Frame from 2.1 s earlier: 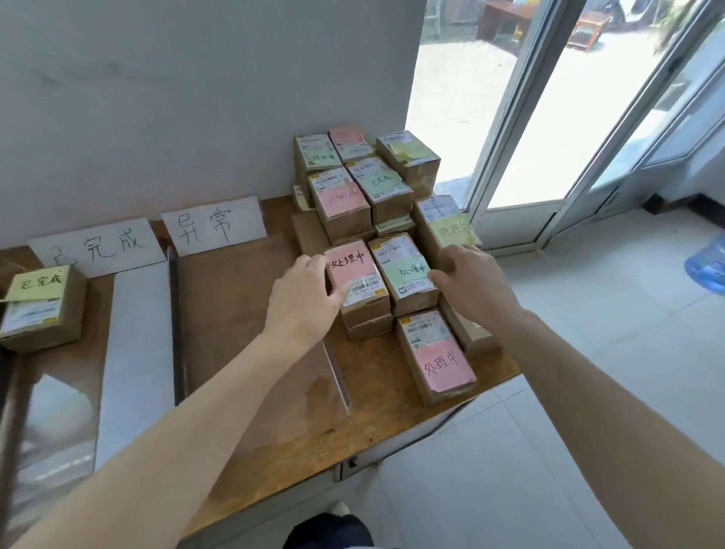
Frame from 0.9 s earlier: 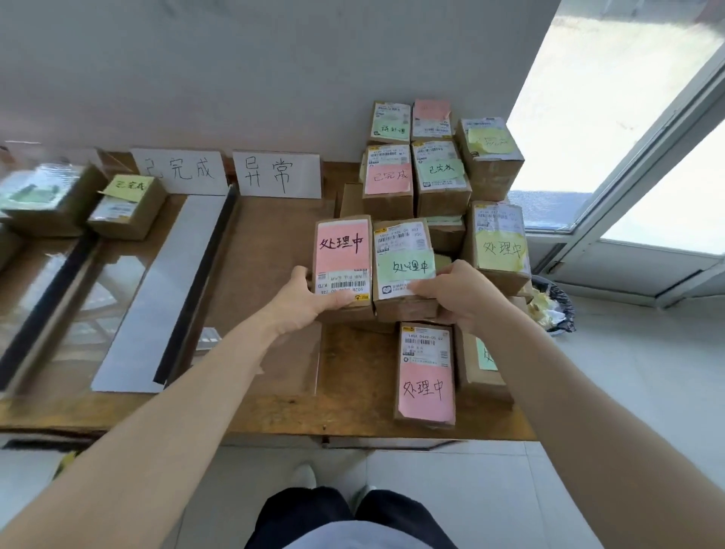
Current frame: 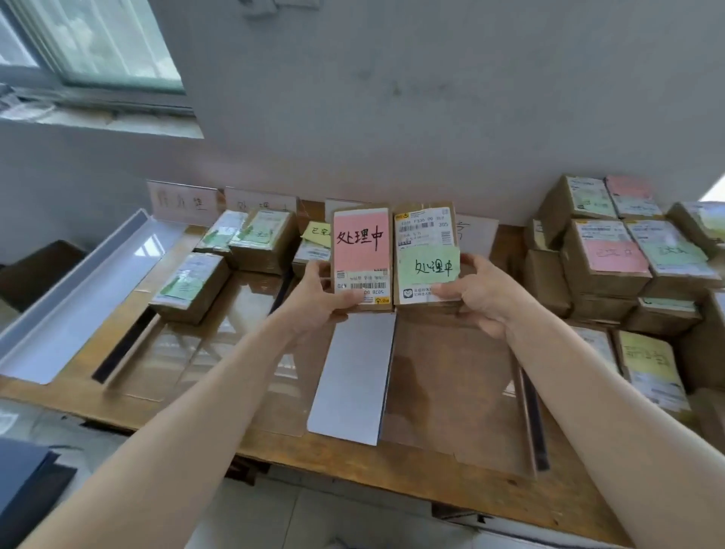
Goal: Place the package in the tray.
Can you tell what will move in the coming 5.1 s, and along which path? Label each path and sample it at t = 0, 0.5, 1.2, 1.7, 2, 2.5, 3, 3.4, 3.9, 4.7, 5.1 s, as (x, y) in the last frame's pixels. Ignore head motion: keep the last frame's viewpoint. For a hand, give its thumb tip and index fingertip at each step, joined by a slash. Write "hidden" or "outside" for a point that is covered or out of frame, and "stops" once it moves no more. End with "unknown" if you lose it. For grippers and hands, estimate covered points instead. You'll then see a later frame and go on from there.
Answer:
small box with pink 处理中 note above label: (362, 258) (257, 236) (155, 263) (112, 286) (108, 311) (131, 348) (123, 349) stops
small box with green 处理中 note: (426, 256) (325, 226) (247, 282) (242, 293) (236, 292) stops
left hand: (364, 295)/(340, 268) (263, 271)/(241, 250) (148, 289)/(143, 269) (101, 312)/(101, 291) (92, 339)/(98, 314) (113, 368)/(110, 357) (95, 243)/(107, 228) (208, 231)/(222, 188) outside outside outside/(676, 420)
right hand: (429, 292)/(449, 258) (327, 260)/(341, 226) (223, 303)/(238, 287) (216, 308)/(247, 294) (227, 284)/(237, 274) (182, 281)/(186, 269) (127, 241)/(149, 214) (265, 272)/(284, 233) outside outside outside

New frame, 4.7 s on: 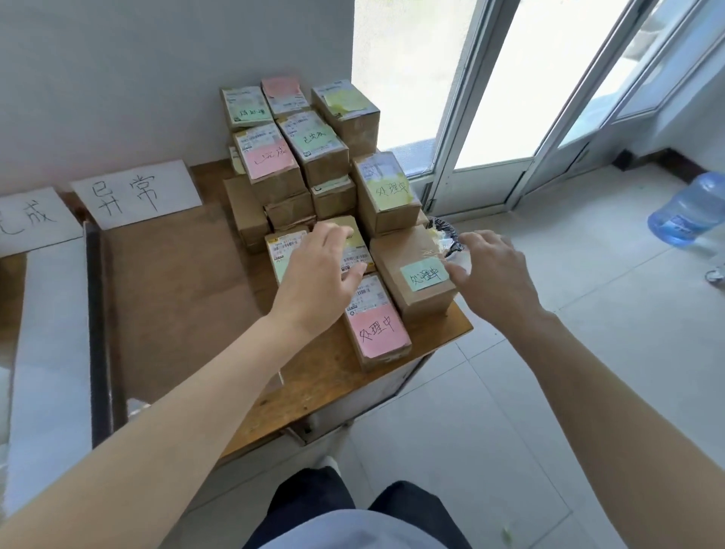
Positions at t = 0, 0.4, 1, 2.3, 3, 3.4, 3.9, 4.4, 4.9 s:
small box with pink 处理中 note below label: (375, 320) (375, 320) (370, 318) (130, 336) outside outside outside outside outside
large plain box with green 处理中 note: (413, 271) (413, 271) (414, 274) (234, 260) outside outside outside outside outside
left hand: (364, 260)/(350, 226) (380, 305)/(349, 276) (407, 345)/(366, 334) (126, 416)/(76, 375) outside outside outside outside outside
right hand: (447, 260)/(459, 235) (433, 273)/(441, 255) (427, 284)/(428, 276) (252, 256)/(267, 250) outside outside outside outside outside

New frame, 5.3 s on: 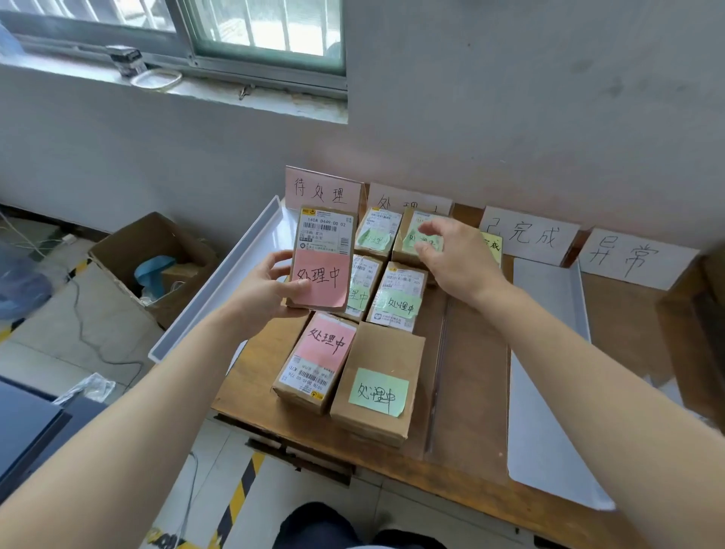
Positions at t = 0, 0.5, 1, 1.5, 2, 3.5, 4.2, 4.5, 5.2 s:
small box with pink 处理中 note below label: (322, 259) (370, 216) (384, 222) stops
small box with pink 已完成 note below label: outside outside outside outside outside outside outside outside (672, 255)
left hand: (311, 285)/(302, 256) (359, 223)/(353, 220) (370, 219)/(366, 226) (406, 176)/(406, 151) outside outside outside outside (706, 303)/(644, 272)
right hand: (418, 237)/(419, 222) (449, 180)/(449, 175) (453, 179)/(457, 169) (487, 168)/(497, 154) outside outside outside outside outside

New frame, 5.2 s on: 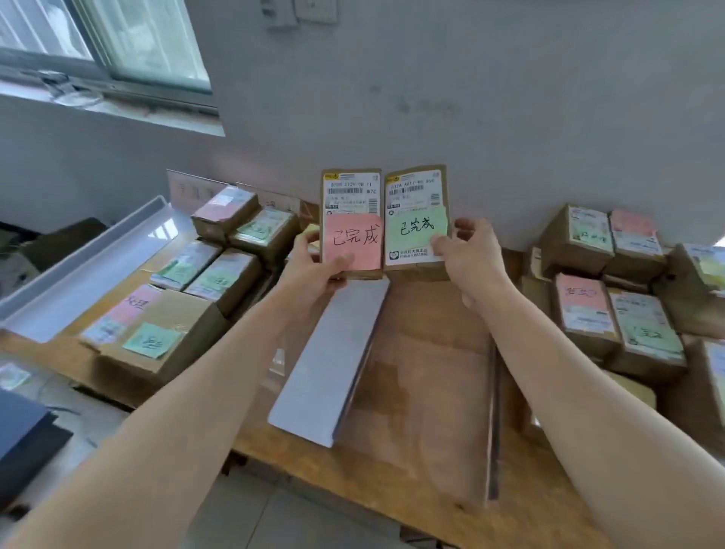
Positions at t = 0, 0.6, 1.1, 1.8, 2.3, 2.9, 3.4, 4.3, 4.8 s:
small box with pink 已完成 note below label: (351, 223) (243, 241) (270, 264) (288, 299) (280, 296) stops
small box with green 已完成 note: (416, 221) (350, 247) (342, 259) stops
small box with yellow 待处理 note: (632, 392) (632, 392) (632, 392) (632, 392) (632, 392) (632, 392) (632, 392) (632, 392) (608, 428)
left hand: (350, 256)/(327, 236) (226, 267)/(214, 244) (256, 277)/(248, 263) (271, 303)/(262, 296) (261, 207)/(272, 198) (448, 172)/(467, 131) outside (578, 394)/(563, 357) (558, 436)/(537, 409)
right hand: (438, 234)/(454, 221) (351, 261)/(358, 252) (349, 267)/(348, 261) (339, 221)/(336, 216) (308, 195)/(320, 176) (533, 207)/(590, 143) outside (640, 437)/(658, 427) (611, 447)/(623, 455)

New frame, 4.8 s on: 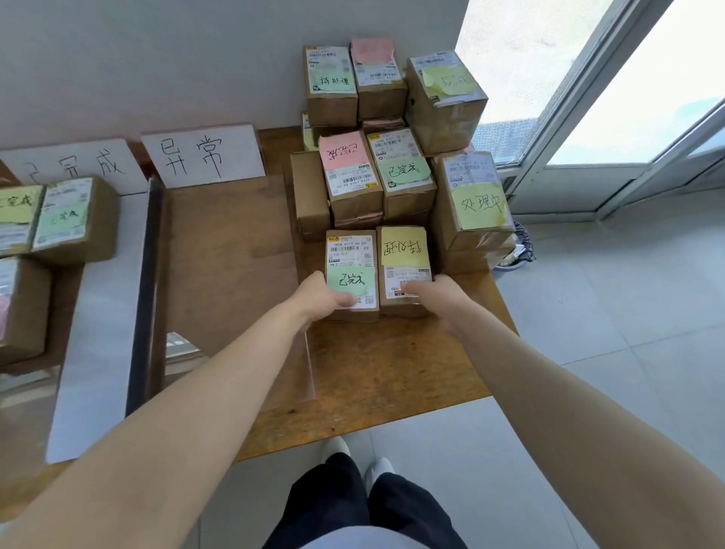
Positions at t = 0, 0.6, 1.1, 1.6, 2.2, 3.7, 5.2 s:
small box with green 已完成 note: (351, 273) (307, 236) (107, 218) (42, 316) (74, 297) (54, 291) (54, 291)
small box with yellow 待处理 note: (404, 267) (384, 219) (210, 180) (78, 235) (72, 222) outside outside
left hand: (357, 301)/(340, 284) (323, 291)/(282, 257) (99, 294)/(51, 250) (2, 360)/(4, 340) (29, 330)/(16, 319) outside outside
right hand: (400, 286)/(417, 284) (384, 235)/(405, 236) (209, 213)/(253, 183) (65, 263)/(137, 232) (77, 245)/(139, 215) outside outside

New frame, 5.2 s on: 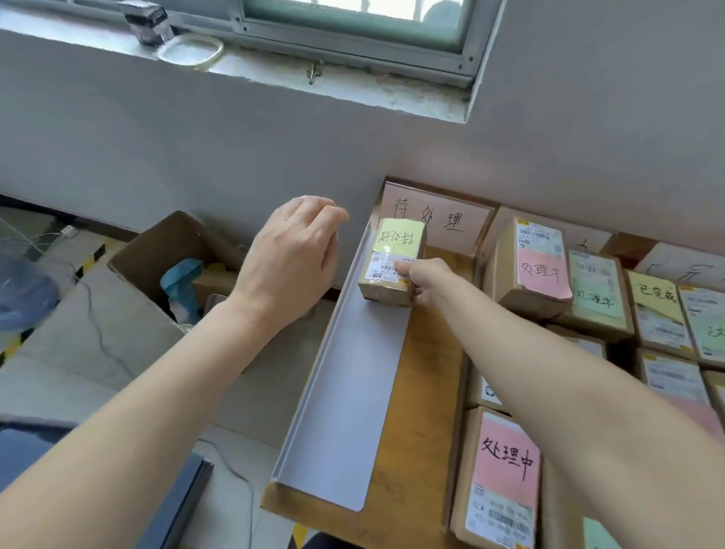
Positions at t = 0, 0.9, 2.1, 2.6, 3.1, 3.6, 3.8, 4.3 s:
small box with yellow 待处理 note: (393, 259) (525, 284) hidden hidden hidden hidden hidden hidden
left hand: (320, 228)/(333, 219) outside outside outside outside outside outside outside
right hand: (390, 270)/(397, 268) outside outside outside outside outside outside outside

